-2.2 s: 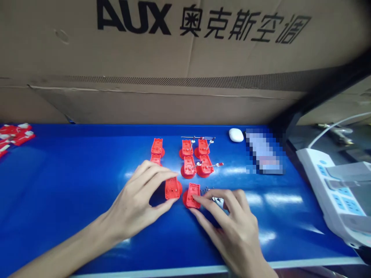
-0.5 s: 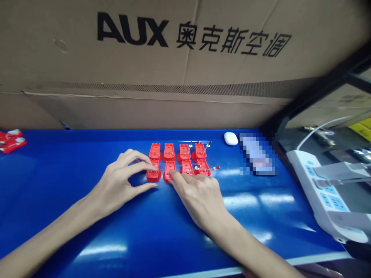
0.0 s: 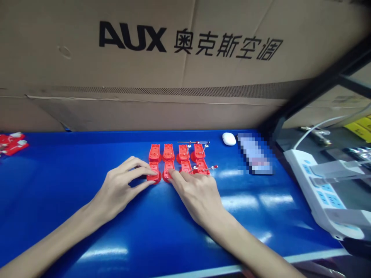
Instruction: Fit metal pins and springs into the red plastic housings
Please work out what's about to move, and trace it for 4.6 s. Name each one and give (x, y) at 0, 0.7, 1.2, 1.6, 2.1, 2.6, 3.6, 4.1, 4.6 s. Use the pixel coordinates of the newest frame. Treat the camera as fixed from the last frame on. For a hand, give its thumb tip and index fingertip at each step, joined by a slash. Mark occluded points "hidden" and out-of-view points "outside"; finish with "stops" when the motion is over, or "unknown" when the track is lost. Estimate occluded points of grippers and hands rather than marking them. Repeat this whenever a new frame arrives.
red plastic housing: (183, 153) (183, 153) (183, 153) (183, 154) (171, 192) (170, 209) (173, 206) (173, 208) (173, 210)
red plastic housing: (185, 167) (186, 170) (187, 176) (190, 190) (191, 206) (191, 208) (192, 205) stops
metal pin with white tip: hidden hidden hidden hidden (202, 211) (201, 213) (202, 209) (217, 201) (225, 194)
metal pin with white tip: (189, 147) (189, 147) (189, 147) (184, 164) (175, 194) (174, 207) (177, 205) (178, 204) (178, 208)
left hand: (154, 180)/(156, 177) (155, 179)/(157, 177) (172, 162)/(174, 146) (187, 159)/(192, 138) (175, 199)/(183, 178) (172, 222)/(181, 193) (191, 221)/(192, 188) (192, 220)/(195, 194) (190, 219)/(197, 196)
right hand: (179, 177)/(174, 175) (195, 183)/(188, 174) (197, 186)/(191, 182) (201, 201)/(190, 195) (208, 226)/(192, 212) (198, 222)/(201, 196) (199, 218)/(196, 196) (220, 205)/(220, 201) (230, 200)/(228, 196)

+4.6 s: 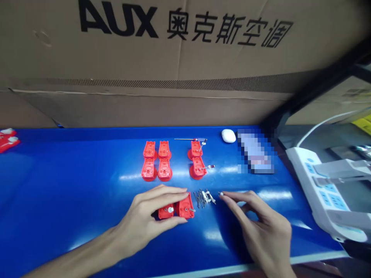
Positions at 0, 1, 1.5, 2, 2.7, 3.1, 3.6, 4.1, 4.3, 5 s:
metal pin with white tip: (221, 194) (213, 189) (210, 189) (209, 190) (209, 193) hidden hidden hidden hidden hidden
metal pin with white tip: (170, 209) (170, 207) (170, 207) (169, 206) (170, 207) (169, 208) (181, 206) (217, 194) (217, 195) (225, 190)
right hand: (226, 201)/(225, 196) (218, 194)/(217, 192) (214, 188)/(213, 188) (211, 189)/(211, 190) (219, 188)/(218, 191) (174, 213)/(169, 208) (191, 208)/(187, 209) (225, 201)/(224, 198) (224, 200)/(223, 197) (231, 195)/(232, 192)

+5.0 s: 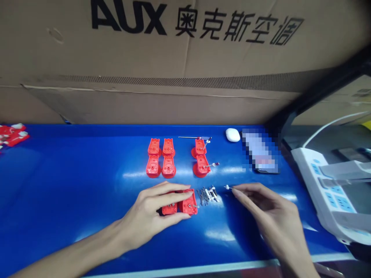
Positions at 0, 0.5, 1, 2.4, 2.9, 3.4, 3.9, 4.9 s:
metal pin with white tip: (228, 188) (217, 191) (215, 193) hidden hidden hidden hidden hidden
small metal spring: (194, 206) (195, 206) (194, 206) (194, 207) (208, 197) (198, 201) (194, 202) (193, 202)
right hand: (234, 193)/(235, 190) (225, 196)/(222, 194) (224, 195)/(220, 196) (205, 210)/(198, 208) (218, 206)/(214, 199) (208, 211)/(202, 204) (201, 210)/(196, 202) (202, 214)/(196, 201)

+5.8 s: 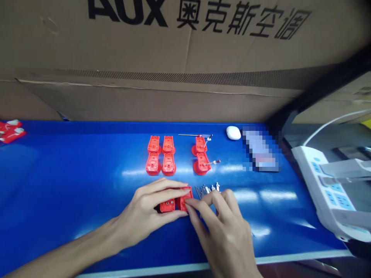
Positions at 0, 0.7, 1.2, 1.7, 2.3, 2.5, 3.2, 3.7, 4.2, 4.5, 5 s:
small metal spring: (186, 202) (203, 184) (197, 187) (197, 187) (197, 189) (197, 190) hidden hidden hidden hidden hidden
small metal spring: (172, 202) (171, 203) (172, 202) (171, 202) (171, 202) (172, 202) (171, 201) (170, 204) (217, 195) (211, 195) (209, 195)
left hand: (184, 213)/(193, 192) (185, 212)/(192, 192) (185, 213)/(193, 192) (185, 213)/(193, 192) (185, 212)/(193, 192) (185, 212)/(194, 192) (179, 209)/(187, 186) (183, 211)/(185, 182) stops
right hand: (194, 207)/(189, 203) (212, 185)/(206, 183) (204, 185)/(199, 185) (205, 185)/(200, 185) (206, 186)/(201, 187) (206, 187)/(201, 188) (177, 205)/(178, 203) (179, 204)/(173, 207) (224, 203)/(224, 195) (221, 206)/(219, 200) (220, 207)/(214, 199)

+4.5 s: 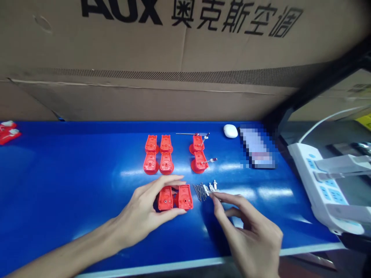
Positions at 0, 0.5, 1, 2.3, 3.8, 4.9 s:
right hand: (218, 203)/(216, 197) (217, 204)/(211, 197) (220, 207)/(213, 197) (188, 208)/(184, 203) (213, 194)/(207, 191) (212, 197)/(202, 190)

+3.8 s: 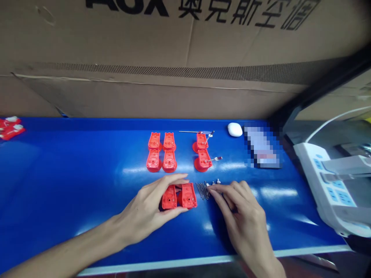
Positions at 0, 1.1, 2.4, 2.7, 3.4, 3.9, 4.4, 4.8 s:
red plastic housing: (169, 198) (169, 198) (172, 163) (185, 139) stops
red plastic housing: (188, 196) (188, 196) (191, 184) (188, 169) (187, 161) stops
left hand: (185, 209)/(186, 177) (185, 210)/(186, 177) (177, 173)/(181, 146) (188, 146)/(194, 113) (186, 146)/(192, 124) (186, 140)/(193, 125) (185, 140)/(192, 129) (196, 139)/(202, 129)
right hand: (217, 193)/(210, 190) (216, 196)/(206, 189) (198, 193)/(194, 186) (193, 178)/(190, 173) (193, 168)/(190, 165) (193, 167)/(188, 162) (189, 166)/(188, 161) (217, 173)/(221, 170)

